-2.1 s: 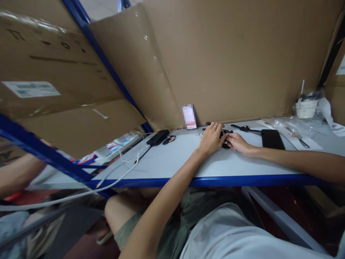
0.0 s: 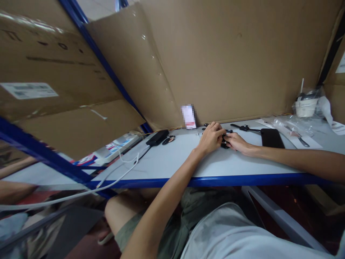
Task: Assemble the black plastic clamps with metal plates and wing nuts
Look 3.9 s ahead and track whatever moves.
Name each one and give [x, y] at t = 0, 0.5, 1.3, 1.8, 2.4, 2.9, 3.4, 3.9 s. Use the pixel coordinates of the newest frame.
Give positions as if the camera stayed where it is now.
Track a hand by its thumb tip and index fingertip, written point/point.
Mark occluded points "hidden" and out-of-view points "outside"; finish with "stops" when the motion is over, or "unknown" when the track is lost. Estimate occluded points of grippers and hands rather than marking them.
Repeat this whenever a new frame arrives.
black plastic two-handled clamp: [224, 136] [223, 137] [220, 132] [221, 128] [239, 125] [238, 129] [236, 130] [236, 131]
left hand: [220, 135]/[226, 135] [221, 133]/[225, 136] [224, 133]/[220, 135] [215, 125]/[213, 130] [196, 126]/[197, 130] [197, 128]/[197, 132] [192, 132]/[196, 130] [196, 133]/[202, 134]
right hand: [223, 138]/[225, 142] [223, 137]/[225, 142] [224, 137]/[225, 141] [224, 132]/[229, 135] [245, 129]/[244, 126] [243, 133]/[243, 130] [241, 133]/[243, 133] [223, 148]/[225, 151]

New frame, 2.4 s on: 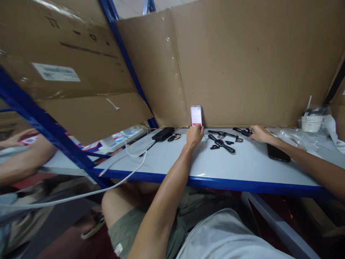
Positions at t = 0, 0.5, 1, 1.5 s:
left hand: [203, 128]/[203, 131] [204, 130]/[203, 133] [198, 133]/[202, 131] [203, 135]/[209, 136]
right hand: [250, 137]/[249, 134] [248, 140]/[248, 138] [246, 139]/[248, 140] [229, 152]/[230, 155]

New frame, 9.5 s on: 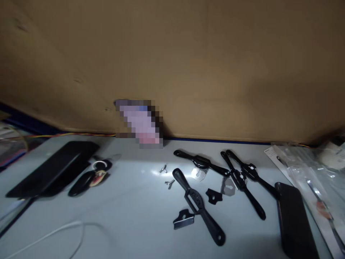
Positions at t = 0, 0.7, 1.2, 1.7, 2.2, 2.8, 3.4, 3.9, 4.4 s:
black plastic two-handled clamp: [195, 201] [195, 201] [195, 201] [195, 201] [195, 201] [209, 204] [209, 187] [215, 191] [219, 181]
small black clamp cap plate: [184, 218] [184, 218] [184, 218] [184, 218] [184, 218] [184, 218] [195, 204] [199, 214] hidden

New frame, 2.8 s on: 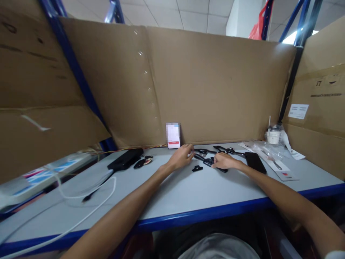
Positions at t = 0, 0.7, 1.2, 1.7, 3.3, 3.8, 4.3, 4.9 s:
black plastic two-handled clamp: [208, 162] [207, 154] [209, 150] [211, 149] [223, 143] [219, 143] [216, 151] [212, 160]
small black clamp cap plate: [197, 168] [201, 160] [203, 160] hidden [202, 164] [205, 163] [203, 164] hidden
left hand: [195, 155]/[195, 153] [206, 158]/[201, 161] [207, 159]/[199, 160] unknown
right hand: [213, 167]/[216, 167] [211, 157]/[211, 162] [210, 153]/[211, 158] [213, 151]/[215, 154] [224, 144]/[222, 148] [222, 145]/[220, 148] unknown

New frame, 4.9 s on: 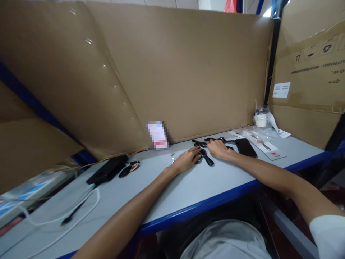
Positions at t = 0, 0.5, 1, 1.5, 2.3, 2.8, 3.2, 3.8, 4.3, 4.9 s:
black plastic two-handled clamp: [203, 153] [203, 153] [202, 150] [203, 149] [198, 146] [195, 143] [198, 135] [198, 134] [206, 135] [202, 142]
left hand: [200, 155]/[203, 150] [199, 155]/[203, 151] [198, 155]/[202, 154] [199, 154]/[202, 147] [195, 147]/[198, 147] [197, 147]/[197, 141] [198, 142]/[193, 135] [200, 148]/[202, 145] [198, 154]/[197, 153] [191, 152]/[185, 153]
right hand: [210, 148]/[209, 146] [210, 148]/[209, 148] [205, 154]/[204, 148] [206, 152]/[208, 155] [199, 150]/[200, 153] [199, 146]/[203, 150] [201, 142]/[201, 146] [202, 140]/[203, 143] [204, 136]/[206, 144] [201, 142]/[204, 149]

